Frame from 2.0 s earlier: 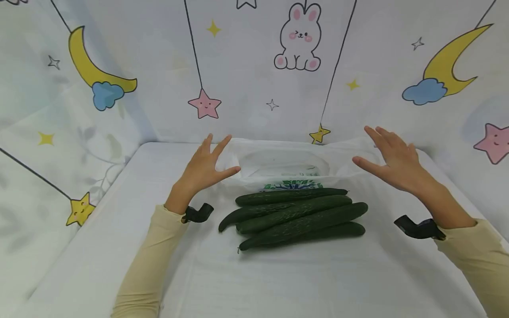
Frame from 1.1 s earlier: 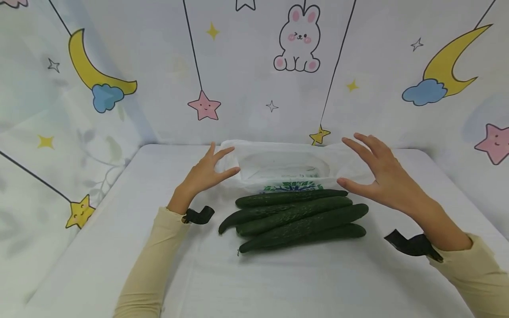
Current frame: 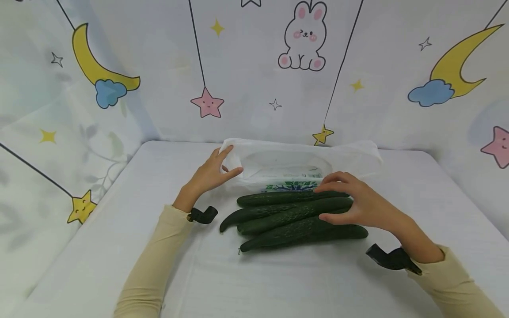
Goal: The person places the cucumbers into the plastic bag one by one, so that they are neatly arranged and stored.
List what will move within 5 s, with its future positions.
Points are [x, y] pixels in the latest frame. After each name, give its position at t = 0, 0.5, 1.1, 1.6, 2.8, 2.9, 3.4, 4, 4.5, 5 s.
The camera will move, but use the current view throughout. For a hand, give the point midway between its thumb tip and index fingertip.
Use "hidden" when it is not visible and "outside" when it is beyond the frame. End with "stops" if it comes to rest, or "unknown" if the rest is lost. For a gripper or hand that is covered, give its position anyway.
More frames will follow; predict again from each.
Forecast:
dark green cucumber: [305, 228] [305, 228] [305, 228] [307, 227] [306, 226] [306, 226] [305, 217] [296, 207] [286, 195] [282, 184]
right hand: [321, 207] [319, 223] [318, 229] [319, 227] [319, 224] [319, 224] [319, 216] [310, 203] [301, 194] [295, 183]

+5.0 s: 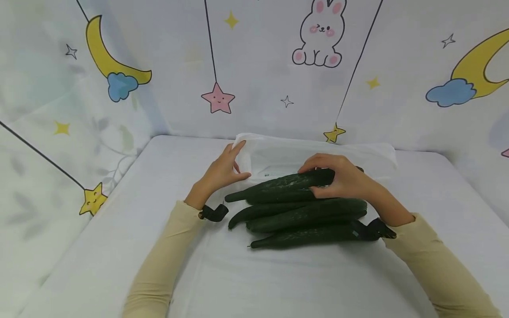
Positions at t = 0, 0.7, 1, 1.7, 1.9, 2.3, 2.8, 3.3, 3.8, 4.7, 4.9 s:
dark green cucumber: [294, 184] [289, 170] [288, 169] [295, 165] [297, 164] [300, 165] [301, 168] [302, 173] [303, 175] stops
right hand: [308, 183] [302, 171] [302, 169] [308, 166] [310, 165] [313, 166] [313, 169] [312, 174] [312, 176] stops

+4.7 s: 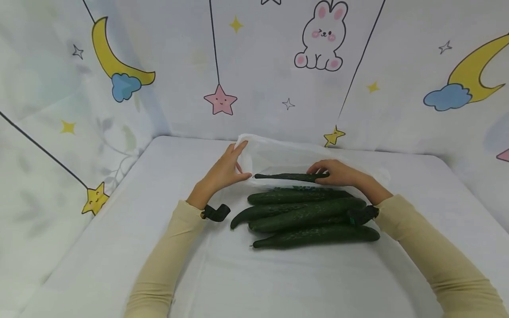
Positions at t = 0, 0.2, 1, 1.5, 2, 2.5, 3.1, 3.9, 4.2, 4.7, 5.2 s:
dark green cucumber: [308, 214] [308, 214] [308, 214] [308, 214] [308, 214] [308, 214] [307, 214] [307, 214] [307, 214] [306, 209] [306, 198]
right hand: [314, 179] [313, 179] [315, 180] [318, 186] [320, 192] [321, 201] [321, 212] [318, 215] [318, 214] [318, 207] [314, 200]

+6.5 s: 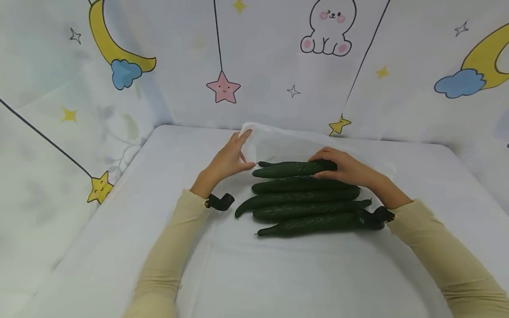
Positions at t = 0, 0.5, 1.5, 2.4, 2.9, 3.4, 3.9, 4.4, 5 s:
dark green cucumber: [305, 169] [304, 161] [304, 158] stops
right hand: [315, 171] [315, 164] [314, 158] [309, 157] [309, 158] [311, 159] [311, 164] [309, 165] [303, 173]

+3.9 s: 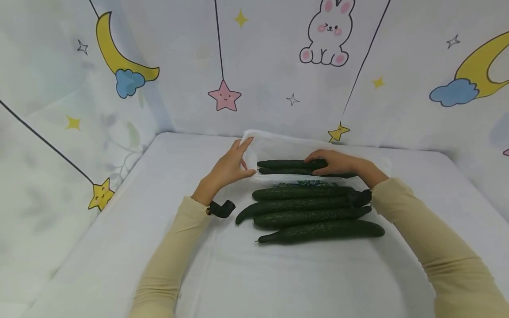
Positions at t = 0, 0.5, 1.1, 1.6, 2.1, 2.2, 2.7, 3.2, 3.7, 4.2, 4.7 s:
right hand: [310, 170] [309, 171] [303, 178] [304, 183] [307, 191] stops

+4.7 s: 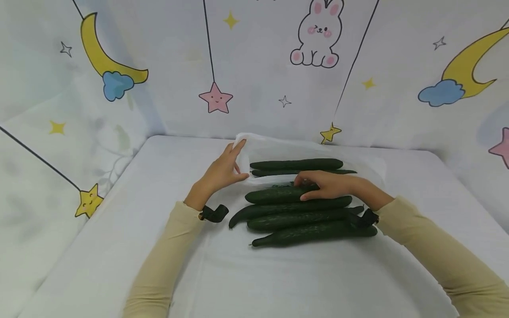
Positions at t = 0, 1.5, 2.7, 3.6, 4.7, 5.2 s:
dark green cucumber: [299, 193] [286, 209] [290, 186] [288, 171] [291, 163] [289, 159]
right hand: [299, 194] [289, 210] [292, 189] [291, 174] [294, 162] [291, 158]

